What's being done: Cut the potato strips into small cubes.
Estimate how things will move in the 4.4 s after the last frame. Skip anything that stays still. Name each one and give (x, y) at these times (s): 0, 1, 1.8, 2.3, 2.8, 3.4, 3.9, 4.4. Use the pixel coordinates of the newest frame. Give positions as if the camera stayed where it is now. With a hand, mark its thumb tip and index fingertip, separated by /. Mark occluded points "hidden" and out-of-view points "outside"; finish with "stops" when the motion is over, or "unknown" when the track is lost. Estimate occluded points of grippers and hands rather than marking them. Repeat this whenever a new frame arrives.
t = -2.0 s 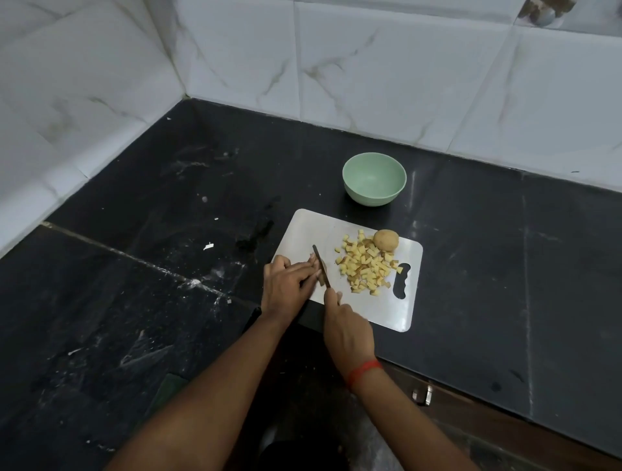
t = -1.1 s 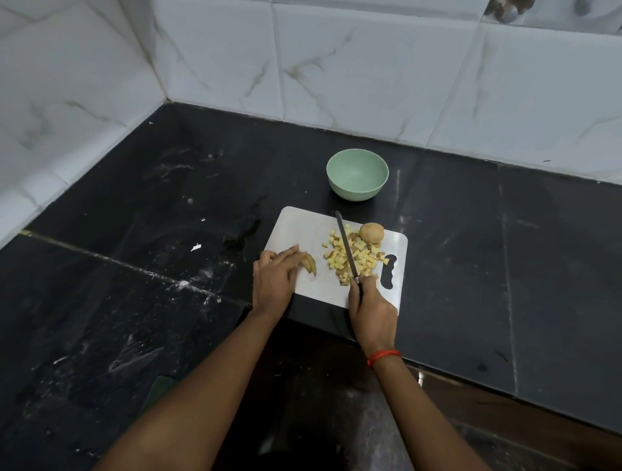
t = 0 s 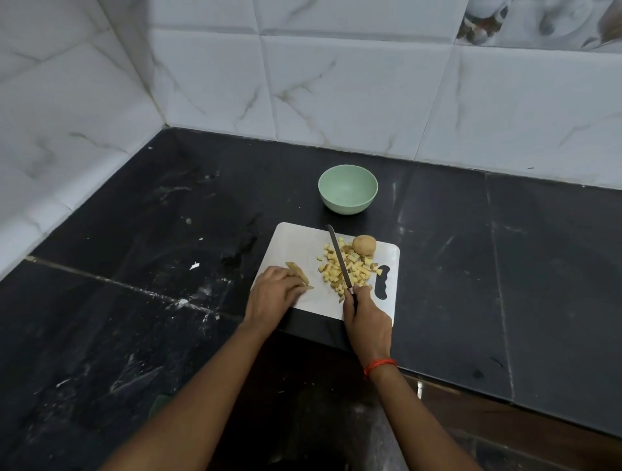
black-handled kitchen knife: (343, 267) (315, 286) (320, 289) (320, 297) (317, 286) (320, 286) (321, 290) (320, 297)
right hand: (349, 292)/(353, 297) (323, 317)/(329, 313) (329, 312)/(335, 315) (333, 346)/(337, 334) (325, 311)/(331, 310) (328, 314)/(334, 309) (330, 320)/(337, 321) (330, 339)/(335, 333)

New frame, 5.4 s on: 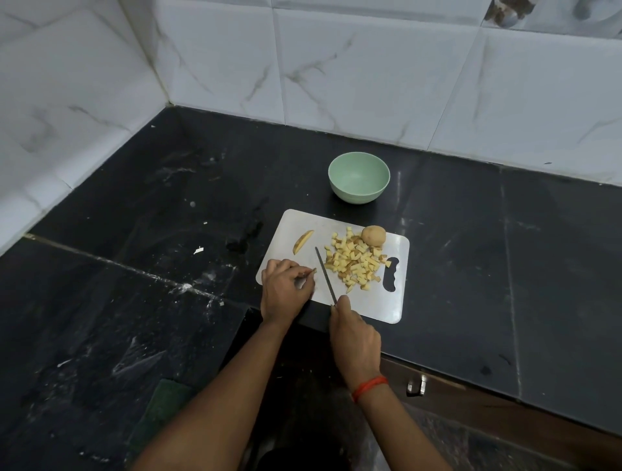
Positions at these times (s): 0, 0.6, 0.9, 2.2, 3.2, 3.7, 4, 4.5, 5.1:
black-handled kitchen knife: (328, 279) (335, 293) (324, 292) (318, 275) (316, 276) (317, 274) (321, 271) (317, 272) (309, 271)
long potato strip: (302, 241) (302, 241) (302, 241) (303, 272) stops
left hand: (313, 274)/(309, 271) (314, 272)/(314, 267) (300, 255)/(293, 238) (305, 271)/(305, 265) (305, 273)/(303, 268) (304, 273)/(303, 267) (304, 275)/(302, 266) (308, 270)/(304, 263) (304, 273)/(304, 265)
right hand: (333, 314)/(340, 314) (339, 332)/(348, 332) (333, 318)/(340, 320) (327, 312)/(328, 301) (323, 311)/(330, 308) (329, 317)/(330, 302) (331, 313)/(334, 301) (327, 302)/(332, 302) (320, 311)/(320, 291)

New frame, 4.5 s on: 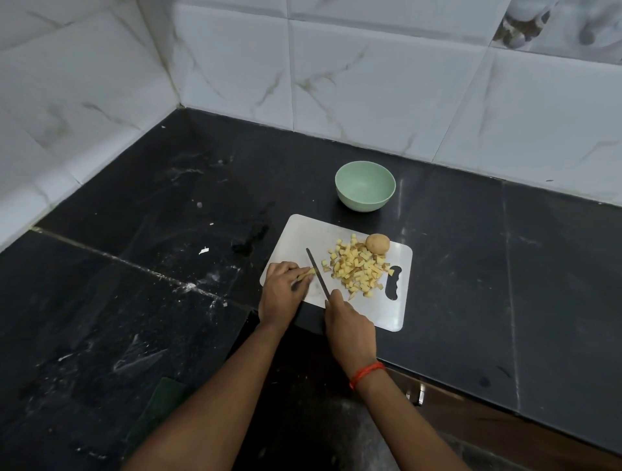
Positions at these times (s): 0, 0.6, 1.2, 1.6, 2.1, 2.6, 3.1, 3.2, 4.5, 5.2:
black-handled kitchen knife: (321, 278) (313, 276) (317, 277) (329, 281) (321, 284) (331, 286) (322, 290) (321, 289) (396, 263) (399, 261)
left hand: (312, 275)/(308, 268) (308, 278)/(308, 269) (309, 273)/(308, 273) (309, 276)/(306, 267) (310, 275)/(307, 274) (309, 274)/(304, 284) (307, 276)/(303, 289) (307, 277)/(303, 288) (325, 260)/(326, 250) (388, 252)/(383, 244)
right hand: (329, 308)/(335, 308) (323, 316)/(324, 296) (325, 312)/(330, 308) (335, 331)/(339, 321) (329, 312)/(335, 315) (337, 328)/(342, 321) (331, 315)/(337, 320) (331, 319)/(336, 319) (395, 288)/(399, 297) (399, 286)/(402, 295)

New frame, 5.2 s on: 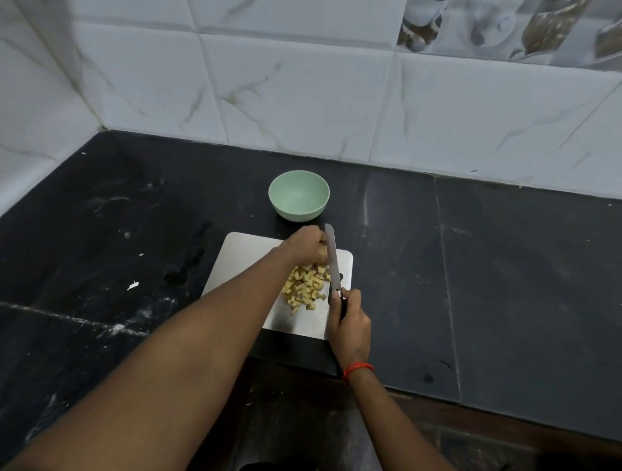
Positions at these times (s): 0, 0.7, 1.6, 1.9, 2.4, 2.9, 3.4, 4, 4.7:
black-handled kitchen knife: (334, 270) (333, 271) (263, 300) (262, 306) (274, 281) (295, 277) (306, 294) (279, 263) (274, 262)
small round potato: (320, 252) (245, 279) (234, 281) (233, 280) (234, 282) (235, 282) (234, 281) (238, 285) (263, 274)
pile of potato cubes: (305, 283) (305, 283) (305, 283) (305, 283) (302, 276) (317, 272) stops
left hand: (328, 260)/(325, 252) (266, 276)/(254, 269) (241, 275)/(239, 272) (238, 272)/(236, 271) (240, 274)/(239, 274) (241, 274)/(241, 276) (243, 273)/(239, 276) (239, 306)/(243, 273) (260, 274)/(260, 264)
right hand: (337, 296)/(340, 304) (335, 296)/(339, 304) (277, 328)/(280, 333) (272, 333)/(276, 338) (280, 315)/(282, 314) (298, 299)/(303, 303) (321, 313)/(329, 317) (284, 288)/(291, 289) (277, 288)/(277, 295)

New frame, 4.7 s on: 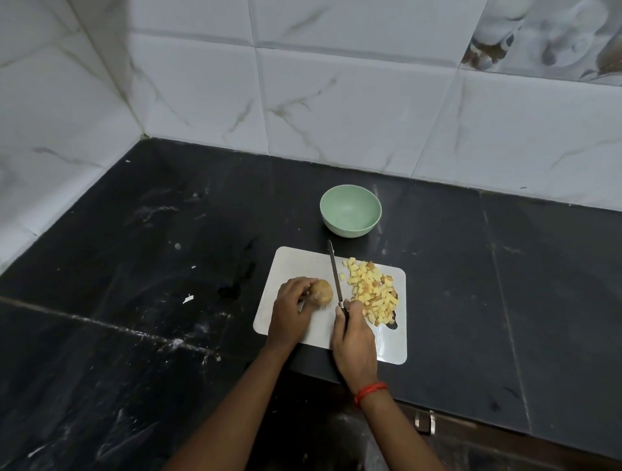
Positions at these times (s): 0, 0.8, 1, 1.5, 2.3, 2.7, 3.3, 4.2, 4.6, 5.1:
black-handled kitchen knife: (337, 282) (330, 293) (332, 298) (319, 277) (336, 307) (365, 285) (373, 284) (370, 284) (369, 285) (348, 288)
potato half: hidden hidden hidden hidden (313, 291) (307, 293) (305, 294) (302, 294) (307, 303) (305, 303)
potato half: hidden hidden hidden hidden (342, 287) (328, 291) (329, 283) (300, 264) stops
left hand: (319, 292)/(317, 282) (320, 291)/(317, 280) (319, 290)/(316, 280) (320, 291)/(318, 280) (313, 294)/(313, 279) (323, 303)/(313, 273) (344, 293)/(333, 268) (304, 301)/(291, 282) (315, 317)/(316, 300) (311, 308)/(302, 294)
right hand: (341, 309)/(342, 317) (346, 332)/(341, 322) (351, 337)/(345, 322) (332, 309)/(328, 286) (345, 339)/(348, 347) (369, 317)/(369, 317) (374, 316)/(374, 318) (372, 315)/(373, 322) (371, 316)/(373, 322) (359, 320)/(358, 321)

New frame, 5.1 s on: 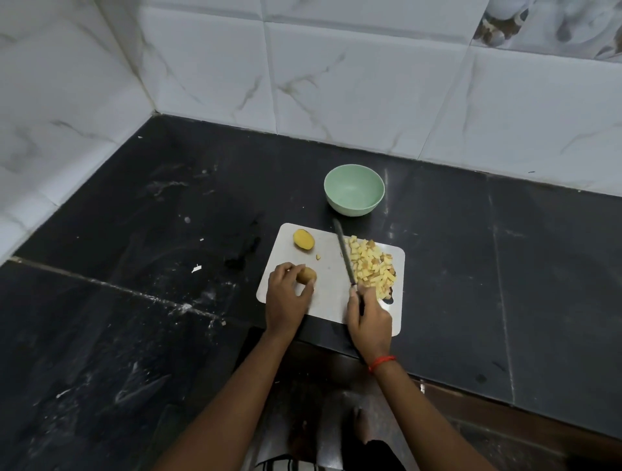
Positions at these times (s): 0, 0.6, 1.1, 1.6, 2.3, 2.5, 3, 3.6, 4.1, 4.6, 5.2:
black-handled kitchen knife: (347, 262) (314, 270) (313, 273) (305, 264) (334, 300) (332, 295) (315, 277) (305, 270) (333, 301) (313, 280) (300, 268)
left hand: (311, 281)/(303, 268) (311, 282)/(302, 271) (306, 284)/(301, 278) (308, 280)/(303, 277) (304, 284)/(299, 279) (303, 286)/(299, 278) (304, 282)/(300, 275) (301, 283)/(303, 281) (298, 287)/(298, 283) stops
right hand: (356, 292)/(355, 293) (327, 293)/(332, 299) (330, 299)/(332, 299) (319, 289)/(319, 285) (358, 336)/(350, 318) (348, 326)/(350, 320) (331, 302)/(335, 304) (324, 295)/(316, 280) (355, 334)/(355, 328) (330, 305)/(331, 301) (320, 290)/(313, 272)

